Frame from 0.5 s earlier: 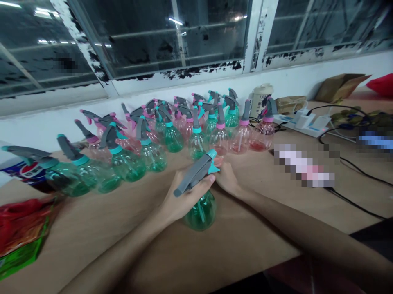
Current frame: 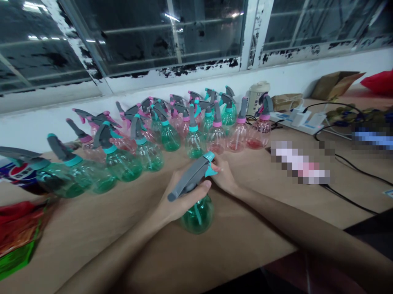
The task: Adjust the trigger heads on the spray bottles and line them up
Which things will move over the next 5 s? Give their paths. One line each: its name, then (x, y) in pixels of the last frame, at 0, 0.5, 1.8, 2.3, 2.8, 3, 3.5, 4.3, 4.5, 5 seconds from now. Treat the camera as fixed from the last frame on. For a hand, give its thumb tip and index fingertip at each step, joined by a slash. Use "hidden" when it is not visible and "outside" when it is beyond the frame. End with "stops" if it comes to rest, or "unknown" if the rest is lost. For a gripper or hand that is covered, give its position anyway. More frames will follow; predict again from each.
green spray bottle with grey trigger head: (196, 203) (198, 204) (200, 208) (199, 207) (200, 206) (194, 198) (189, 208) (177, 157) (176, 154) (173, 145)
left hand: (209, 182)/(216, 175) (214, 186)/(218, 168) (215, 183)/(216, 183) (214, 186)/(218, 167) (206, 176)/(209, 169) (196, 169)/(197, 154) (186, 181)/(177, 161) (175, 140)/(167, 128) (174, 137)/(165, 124) (175, 146)/(156, 129)

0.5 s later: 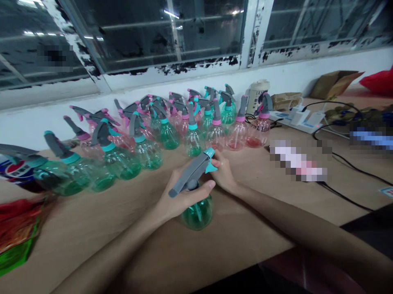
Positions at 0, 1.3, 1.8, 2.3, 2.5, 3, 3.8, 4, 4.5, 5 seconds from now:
green spray bottle with grey trigger head: (196, 202) (198, 205) (197, 204) (198, 203) (193, 195) (188, 205) (175, 155) (175, 153) (171, 142) (171, 142)
left hand: (213, 183)/(217, 166) (213, 181)/(214, 180) (213, 184)/(216, 165) (205, 173)/(208, 167) (195, 167)/(195, 152) (185, 178)/(176, 159) (173, 138)/(165, 126) (173, 135)/(163, 122) (174, 144)/(154, 127) (198, 138)/(185, 123)
right hand: (209, 164)/(207, 160) (206, 163)/(207, 161) (208, 165)/(206, 162) (203, 162)/(204, 159) (203, 161)/(205, 158) (204, 158)/(207, 155) (204, 159)/(205, 156) (203, 160)/(205, 157) (202, 160)/(205, 156) (211, 151)/(211, 146)

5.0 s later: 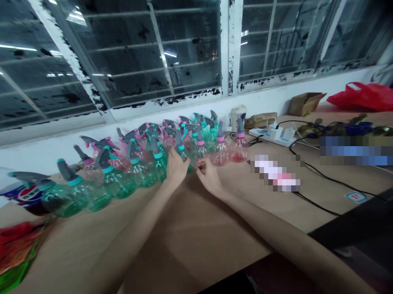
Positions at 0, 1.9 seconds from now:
green spray bottle with grey trigger head: (184, 156) (184, 202)
left hand: (187, 158)/(176, 146) (191, 185)/(200, 180)

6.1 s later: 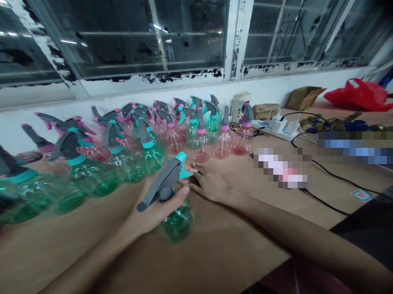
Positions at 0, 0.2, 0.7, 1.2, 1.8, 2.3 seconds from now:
green spray bottle with grey trigger head: hidden (175, 213) (173, 218) (171, 219) stops
right hand: (186, 186)/(188, 171) (190, 187)/(190, 173) (224, 193)/(219, 175) (247, 206)/(247, 180) (239, 196)/(234, 177) (191, 186)/(184, 178)

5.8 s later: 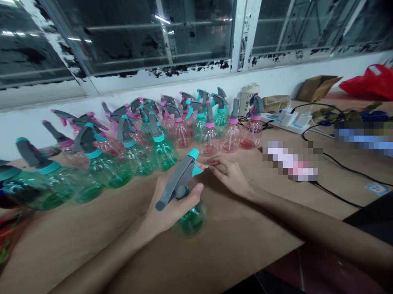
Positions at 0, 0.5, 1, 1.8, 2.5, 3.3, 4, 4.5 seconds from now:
green spray bottle with grey trigger head: (187, 210) (188, 211) (187, 201) (189, 160) (189, 142) stops
pink spray bottle with grey trigger head: (210, 136) (210, 136) (210, 136) (210, 136) (210, 136) (211, 133) (213, 135) (216, 167)
left hand: (199, 185)/(201, 171) (199, 183)/(201, 180) (193, 188)/(187, 158) unknown
right hand: (212, 167)/(208, 164) (212, 167)/(209, 163) (211, 165)/(209, 161) (213, 159)/(211, 156) (217, 155)/(215, 152) (230, 143)/(230, 138) (235, 140)/(235, 135) (232, 139)/(235, 137)

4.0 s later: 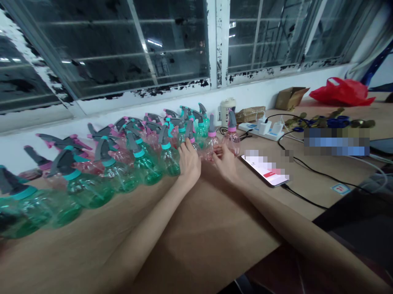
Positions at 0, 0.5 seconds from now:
pink spray bottle with grey trigger head: (193, 149) (191, 182)
left hand: (200, 155)/(191, 137) (198, 194)/(183, 168)

